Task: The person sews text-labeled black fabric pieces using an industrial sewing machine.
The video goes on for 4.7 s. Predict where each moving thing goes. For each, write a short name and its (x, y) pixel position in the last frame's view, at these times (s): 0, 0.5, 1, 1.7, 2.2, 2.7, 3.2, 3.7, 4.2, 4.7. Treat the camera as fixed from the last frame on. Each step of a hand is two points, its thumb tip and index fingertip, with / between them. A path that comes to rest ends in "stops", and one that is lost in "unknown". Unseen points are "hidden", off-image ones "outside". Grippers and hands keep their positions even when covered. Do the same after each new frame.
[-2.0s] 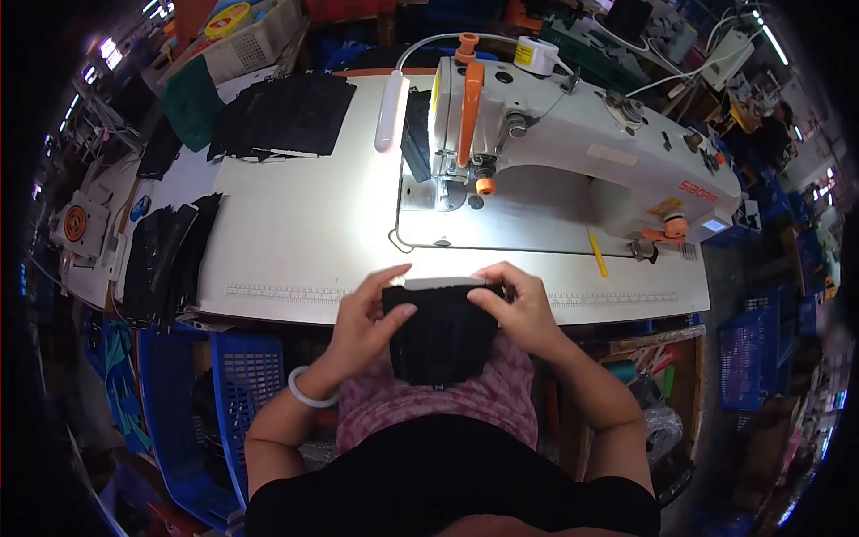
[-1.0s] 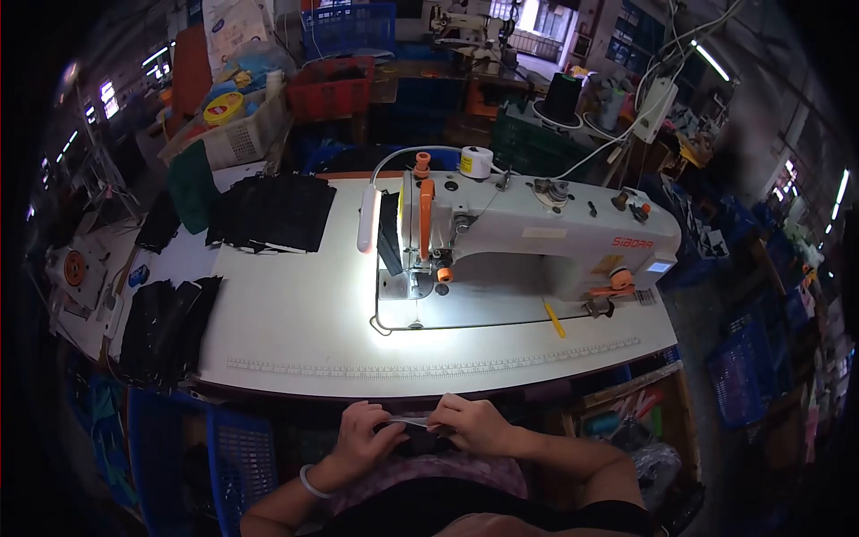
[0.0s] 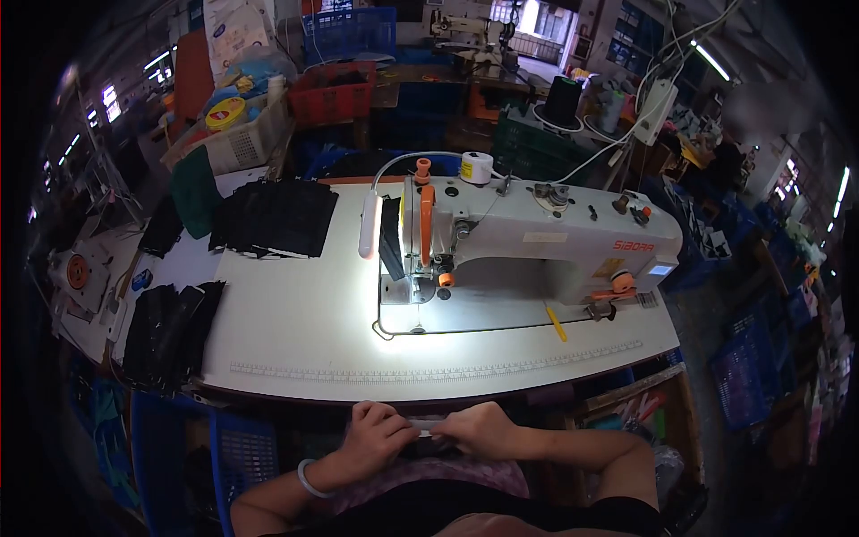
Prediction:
black fabric piece with glossy lettering: (424, 440) (426, 436) (414, 382) (401, 353) (398, 338) (401, 341) (397, 338) (396, 323) (392, 315) (392, 315)
black fabric piece with glossy lettering: (392, 236) (392, 236) (392, 236) (392, 236) (392, 236) (392, 236) (392, 236) (392, 236) (392, 236) (403, 203)
left hand: (406, 441)/(413, 432) (415, 445)/(416, 436) (408, 355)/(403, 342) (412, 347)/(419, 317) (410, 327)/(414, 298) (409, 328)/(415, 301) (408, 330)/(413, 306) (406, 313)/(405, 294) (389, 250)/(383, 236) (407, 230)/(394, 221)
right hand: (445, 438)/(435, 429) (449, 434)/(435, 428) (424, 343)/(421, 327) (436, 323)/(429, 310) (450, 313)/(423, 296) (457, 321)/(421, 294) (451, 314)/(422, 293) (452, 317)/(425, 300) (472, 313)/(471, 292) (471, 253)/(476, 234)

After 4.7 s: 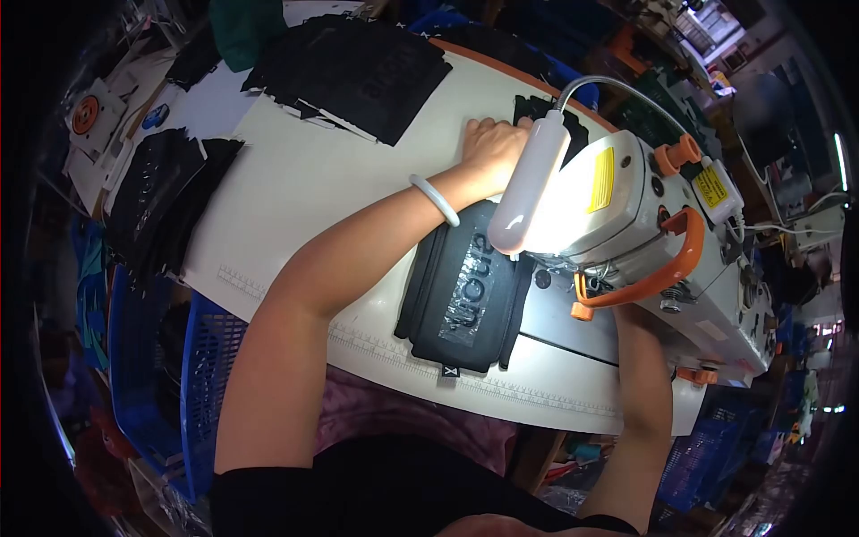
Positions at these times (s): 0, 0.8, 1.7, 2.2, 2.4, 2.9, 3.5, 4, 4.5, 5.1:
black fabric piece with glossy lettering: (470, 285) (470, 285) (470, 296) (369, 310) (383, 329) (401, 342) (396, 362) (416, 363) (406, 279) (438, 377)
black fabric piece with glossy lettering: (548, 128) (394, 63) hidden hidden hidden hidden hidden hidden hidden hidden
left hand: (533, 165)/(518, 141) (418, 130)/(420, 109) (495, 206)/(486, 192) (371, 213)/(349, 226) (397, 240)/(367, 251) (416, 246)/(389, 256) (431, 281)/(388, 285) (436, 296)/(399, 299) (374, 172)/(358, 194) (494, 331)/(459, 320)
right hand: (588, 230)/(602, 208) (593, 325)/(598, 319) (737, 407)/(731, 395) (604, 311)/(616, 301) (494, 322)/(499, 303) (437, 336)/(466, 352) (456, 335)/(471, 354) (525, 344)/(529, 373) (489, 414)/(508, 420) (521, 313)/(520, 312)

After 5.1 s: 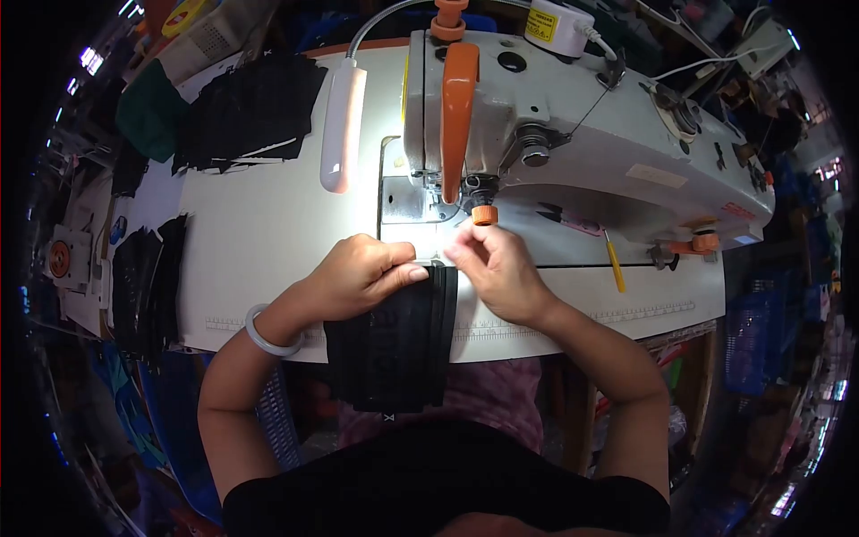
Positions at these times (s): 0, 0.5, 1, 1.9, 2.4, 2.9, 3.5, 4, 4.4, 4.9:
black fabric piece with glossy lettering: (395, 338) (396, 324) (393, 317) (395, 307) (399, 290) (405, 280) (405, 280) (403, 268) (401, 254) (401, 256)
left hand: (423, 274)/(389, 277) (423, 239)/(403, 259) (418, 227)/(399, 249) (419, 301)/(428, 243) (430, 281)/(433, 228) (432, 271)/(431, 217) (430, 268)/(428, 218) (426, 267)/(430, 228) (425, 320)/(434, 272) (418, 343)/(431, 313)
right hand: (448, 247)/(451, 247) (442, 235)/(453, 235) (438, 236)/(450, 235) (448, 210)/(457, 195) (473, 205)/(465, 187) (466, 189)/(461, 176) (469, 191)/(465, 181) (474, 193)/(471, 183) (544, 164)/(554, 137) (474, 273)/(467, 259)

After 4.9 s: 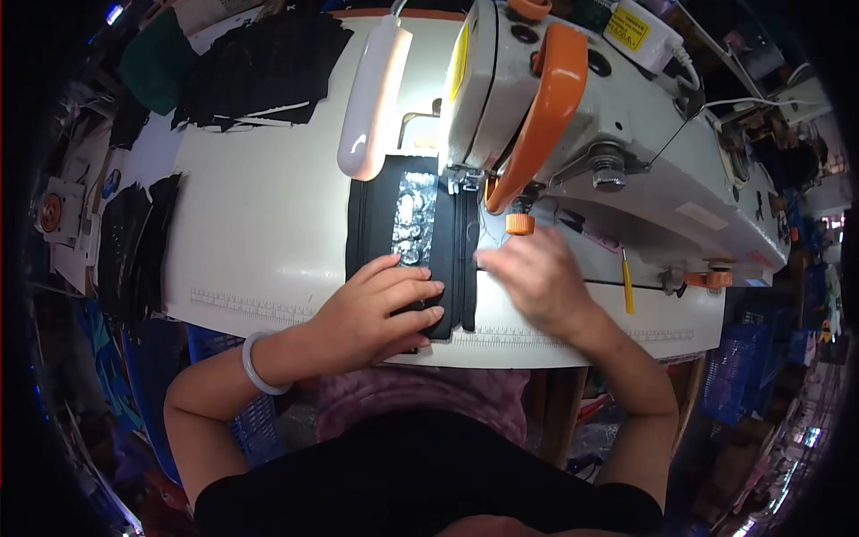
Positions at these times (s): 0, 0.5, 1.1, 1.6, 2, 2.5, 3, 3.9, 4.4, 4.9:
black fabric piece with glossy lettering: (412, 248) (413, 249) (414, 237) (417, 171) (418, 122) (416, 119) (363, 219) (367, 210) (371, 203) (374, 153)
left hand: (420, 344)/(438, 315) (415, 339)/(432, 317) (419, 337)/(438, 323) (427, 259)/(437, 244) (426, 196)/(434, 186) (425, 196)/(438, 182) (431, 237)/(444, 212) (415, 257)/(443, 237) (421, 246)/(441, 227) (432, 204)/(449, 185)
right hand: (489, 277)/(484, 262) (593, 203)/(605, 191) (481, 330)/(465, 317) (489, 253)/(472, 239) (482, 239)/(476, 206) (480, 238)/(475, 205) (480, 235)/(468, 201) (481, 231)/(472, 210) (473, 252)/(465, 235) (491, 232)/(488, 197)

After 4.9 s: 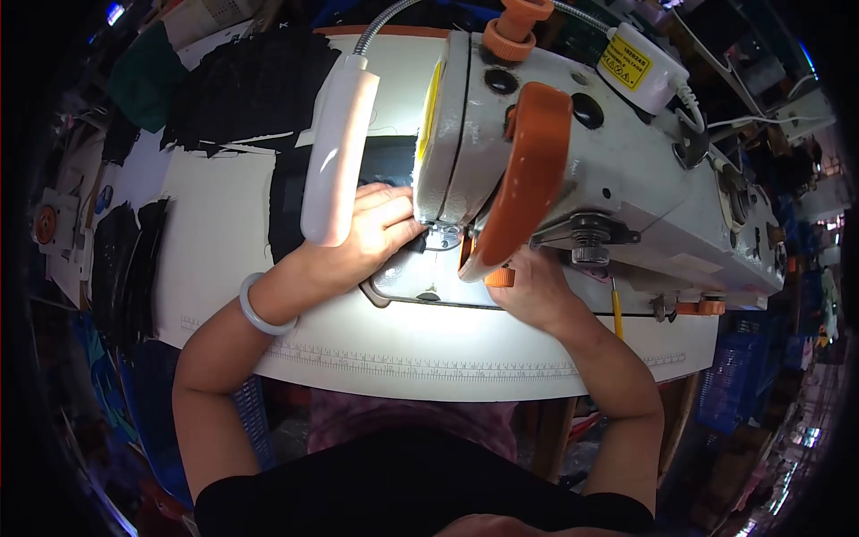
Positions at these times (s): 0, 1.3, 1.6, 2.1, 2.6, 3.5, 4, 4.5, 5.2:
black fabric piece with glossy lettering: (356, 188) (380, 311) (387, 306) (393, 289) (393, 289) (393, 289) (395, 283) (405, 237) (404, 146)
thread snips: (588, 271) (588, 271) (588, 271) hidden hidden hidden (451, 426) (461, 362) (460, 283)
left hand: (414, 242)/(432, 223) (409, 283)/(418, 246) (414, 279)/(422, 240) (356, 294)/(348, 240) (325, 404)/(316, 389) (287, 419)/(282, 410) (404, 367)/(418, 322) (413, 328)/(423, 267) (417, 219)/(423, 169)
right hand: (476, 268)/(472, 233) (473, 265)/(453, 243) (473, 272)/(442, 258) (551, 283)/(548, 266) (549, 294)/(551, 281) (397, 435)/(386, 424) (462, 379)/(454, 372) (466, 334)/(454, 326) (462, 272)/(456, 237)

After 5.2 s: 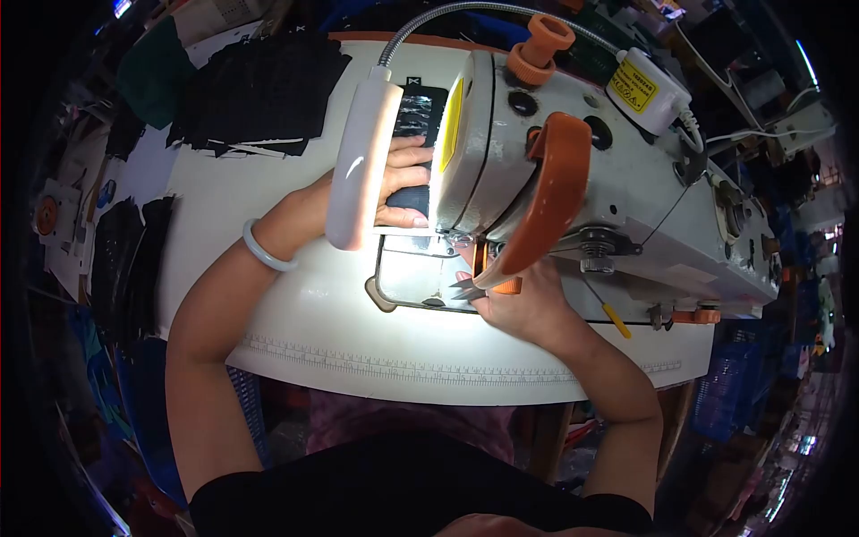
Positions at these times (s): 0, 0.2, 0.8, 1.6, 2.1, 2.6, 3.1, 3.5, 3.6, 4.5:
black fabric piece with glossy lettering: (413, 154) (409, 158) (351, 265) (357, 263) (359, 267) (367, 265) (365, 198) (388, 165) (390, 165) (384, 138)
thread snips: (468, 289) (470, 288) (456, 311) (453, 297) (453, 318) (473, 305) (497, 332) hidden hidden hidden
left hand: (427, 226)/(432, 177) (420, 223)/(423, 178) (410, 276)/(422, 251) (385, 296)/(421, 238) (395, 291)/(423, 263) (420, 291)/(432, 261) (427, 234)/(434, 205) (429, 200)/(439, 172) (429, 200)/(439, 172) (215, 192)/(202, 155)
right hand: (467, 278)/(462, 245) (473, 281)/(462, 239) (459, 286)/(430, 273) (442, 279)/(440, 251) (457, 286)/(443, 276) (484, 292)/(446, 275) (507, 321)/(481, 304) (784, 255)/(790, 247) (776, 256)/(782, 248) (637, 342)/(622, 330)

